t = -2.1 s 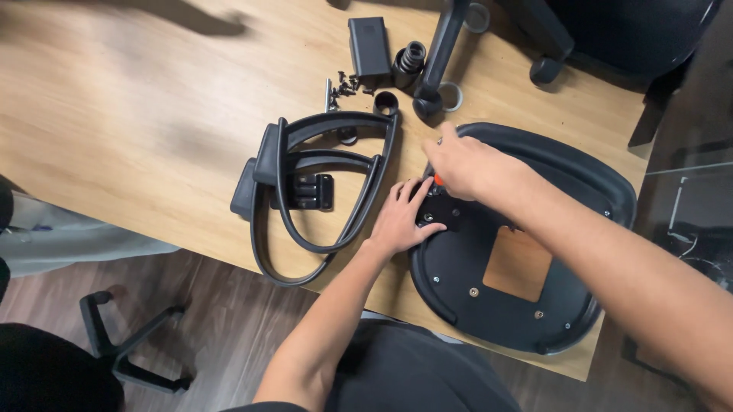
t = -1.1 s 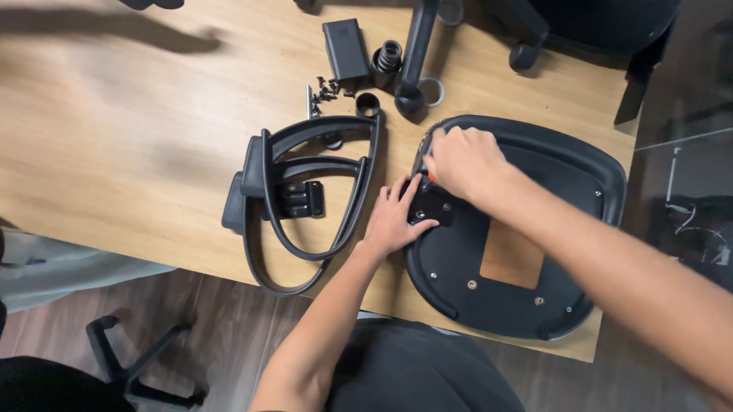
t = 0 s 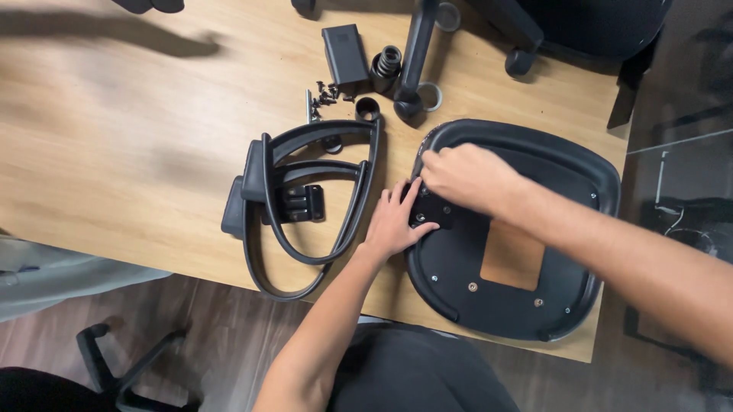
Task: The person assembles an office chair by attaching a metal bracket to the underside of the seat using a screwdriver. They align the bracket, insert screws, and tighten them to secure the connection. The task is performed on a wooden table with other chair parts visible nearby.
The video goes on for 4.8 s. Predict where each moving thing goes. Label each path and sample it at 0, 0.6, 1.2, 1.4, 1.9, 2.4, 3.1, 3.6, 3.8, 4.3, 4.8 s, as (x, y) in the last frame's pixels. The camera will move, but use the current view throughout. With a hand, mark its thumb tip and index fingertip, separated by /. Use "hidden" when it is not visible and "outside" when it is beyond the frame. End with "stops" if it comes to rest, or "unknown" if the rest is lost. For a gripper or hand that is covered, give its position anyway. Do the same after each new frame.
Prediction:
right hand: (441, 181)/(444, 174) (449, 182)/(450, 176) (435, 181)/(444, 172) (437, 184)/(435, 171) (436, 175)/(441, 163) (436, 174)/(441, 167) (433, 183)/(440, 181) (438, 175)/(446, 170) (444, 181)/(451, 179) (433, 174)/(438, 161) (439, 184)/(459, 163)

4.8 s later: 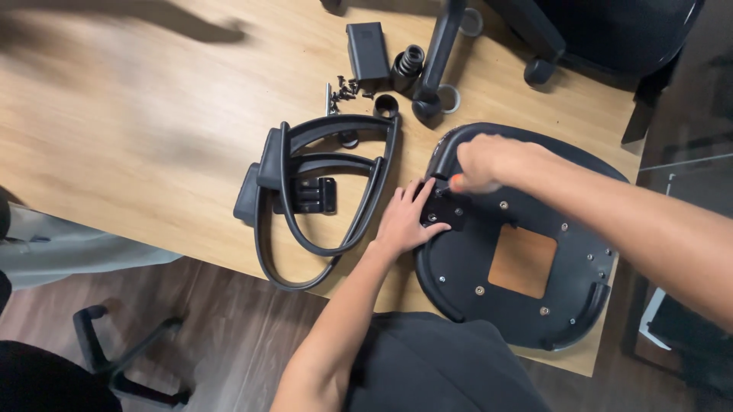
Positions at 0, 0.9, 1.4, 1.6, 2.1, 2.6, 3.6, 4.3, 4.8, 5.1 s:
left hand: (447, 230)/(431, 177) (445, 227)/(427, 179) (446, 231)/(431, 179) (446, 231)/(428, 179) (445, 233)/(428, 181) (444, 235)/(428, 183) (441, 234)/(423, 185) (438, 237)/(423, 193) stops
right hand: (456, 187)/(477, 168) (439, 180)/(443, 174) (450, 181)/(456, 171) (460, 177)/(454, 164) (460, 177)/(464, 169) (465, 191)/(471, 176) (446, 190)/(448, 182) (431, 195)/(434, 196) (438, 191)/(440, 189) (433, 197)/(430, 194)

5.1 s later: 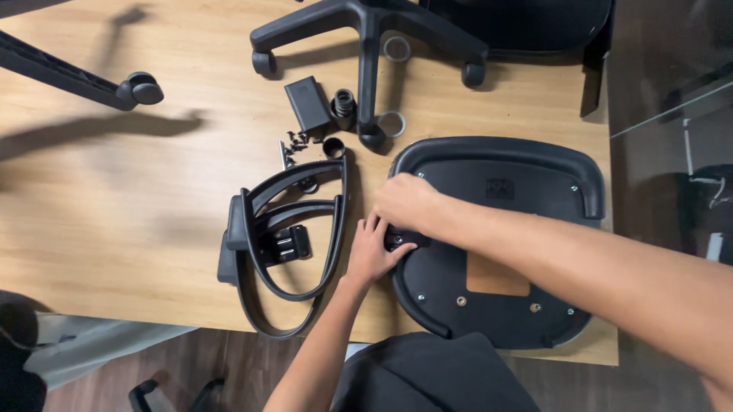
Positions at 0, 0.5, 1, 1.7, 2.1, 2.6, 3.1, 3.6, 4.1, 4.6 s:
orange and blue screwdriver: hidden hidden hidden hidden hidden (480, 202) (524, 206) (474, 225) (434, 238) (433, 235)
small black screw: (479, 230) (479, 230) (479, 230) (479, 230) (479, 230) hidden hidden hidden (391, 230) (392, 227)
left hand: (413, 248)/(390, 212) (412, 248)/(386, 208) (410, 249)/(388, 211) (406, 247)/(388, 214) (404, 247)/(392, 218) (451, 217)/(450, 203) (475, 224)/(473, 218) (406, 209)/(407, 211) (387, 230)/(393, 228) (391, 228)/(398, 223)
right hand: (395, 216)/(392, 214) (402, 211)/(406, 209) (394, 209)/(395, 203) (386, 217)/(388, 216) (400, 222)/(397, 214) (484, 212)/(501, 204) (530, 215)/(544, 211) (478, 237)/(487, 223) (439, 251)/(446, 236) (439, 248)/(447, 231)

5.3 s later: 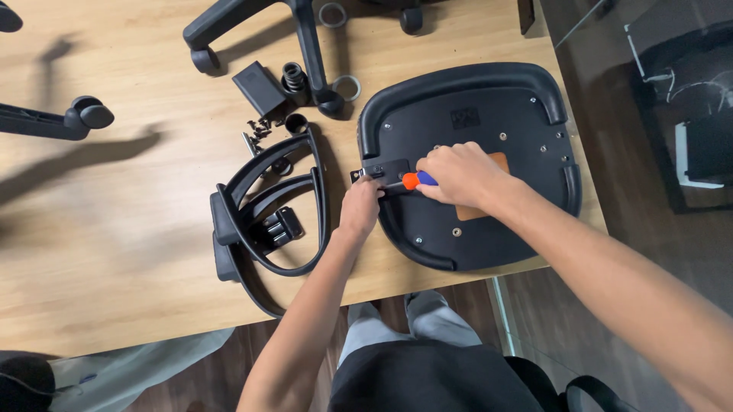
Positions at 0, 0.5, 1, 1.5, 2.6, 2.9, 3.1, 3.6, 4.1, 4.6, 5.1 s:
orange and blue screwdriver: (415, 181) (410, 183) (395, 185) (377, 189) hidden hidden hidden (375, 196) hidden hidden hidden
left hand: (378, 192)/(383, 184) (384, 196)/(381, 190) (383, 198)/(381, 190) (378, 199)/(380, 192) (377, 203)/(375, 199) (379, 202)/(379, 196) (379, 206)/(379, 198) (401, 214)/(348, 184) (403, 211)/(345, 186) (402, 210)/(346, 184) (387, 205)/(376, 188)
right hand: (423, 190)/(428, 175) (419, 193)/(418, 175) (411, 185)/(407, 178) (402, 192)/(374, 174) (365, 193)/(352, 185) (366, 192)/(360, 183) (377, 199)/(361, 184) (375, 191)/(373, 184) (385, 186)/(382, 160) (363, 183)/(377, 167) (355, 174)/(380, 168)

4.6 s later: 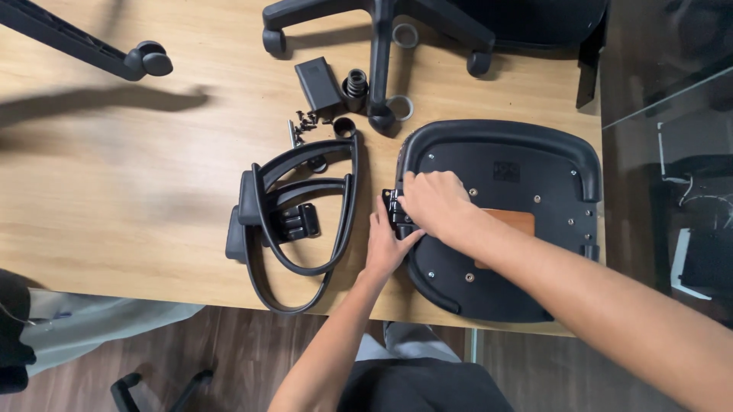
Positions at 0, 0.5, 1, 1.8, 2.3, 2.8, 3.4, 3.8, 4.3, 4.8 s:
left hand: (424, 235)/(376, 195) (414, 226)/(408, 207) (402, 208)/(404, 195) (419, 212)/(421, 200) (424, 216)/(412, 202) (422, 219)/(414, 196) (419, 214)/(422, 197) (421, 217)/(411, 197) (425, 213)/(411, 196) (418, 212)/(417, 194)
right hand: (401, 200)/(418, 188) (397, 189)/(421, 190) (402, 205)/(407, 183) (419, 208)/(410, 190) (416, 196)/(429, 199) (402, 208)/(428, 203) (402, 207)/(427, 198) (402, 204)/(431, 199) (397, 199)/(416, 196) (414, 213)/(425, 199)

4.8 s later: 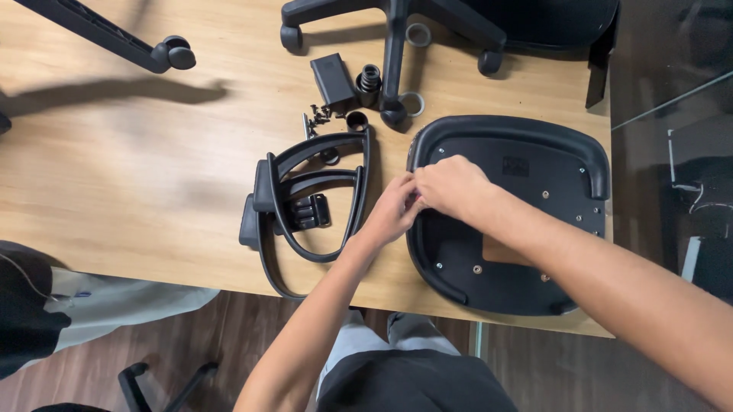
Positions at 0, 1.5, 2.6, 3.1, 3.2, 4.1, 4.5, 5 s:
left hand: (426, 203)/(424, 185) (423, 219)/(414, 188) (421, 233)/(386, 194) (420, 232)/(385, 194) (420, 232)/(385, 194) (420, 234)/(410, 204) stops
right hand: (421, 203)/(432, 190) (414, 196)/(444, 192) (428, 218)/(419, 203) (410, 207)/(419, 201) (416, 201)/(426, 202) (429, 194)/(450, 194) (423, 204)/(418, 190) (420, 193)/(435, 179)

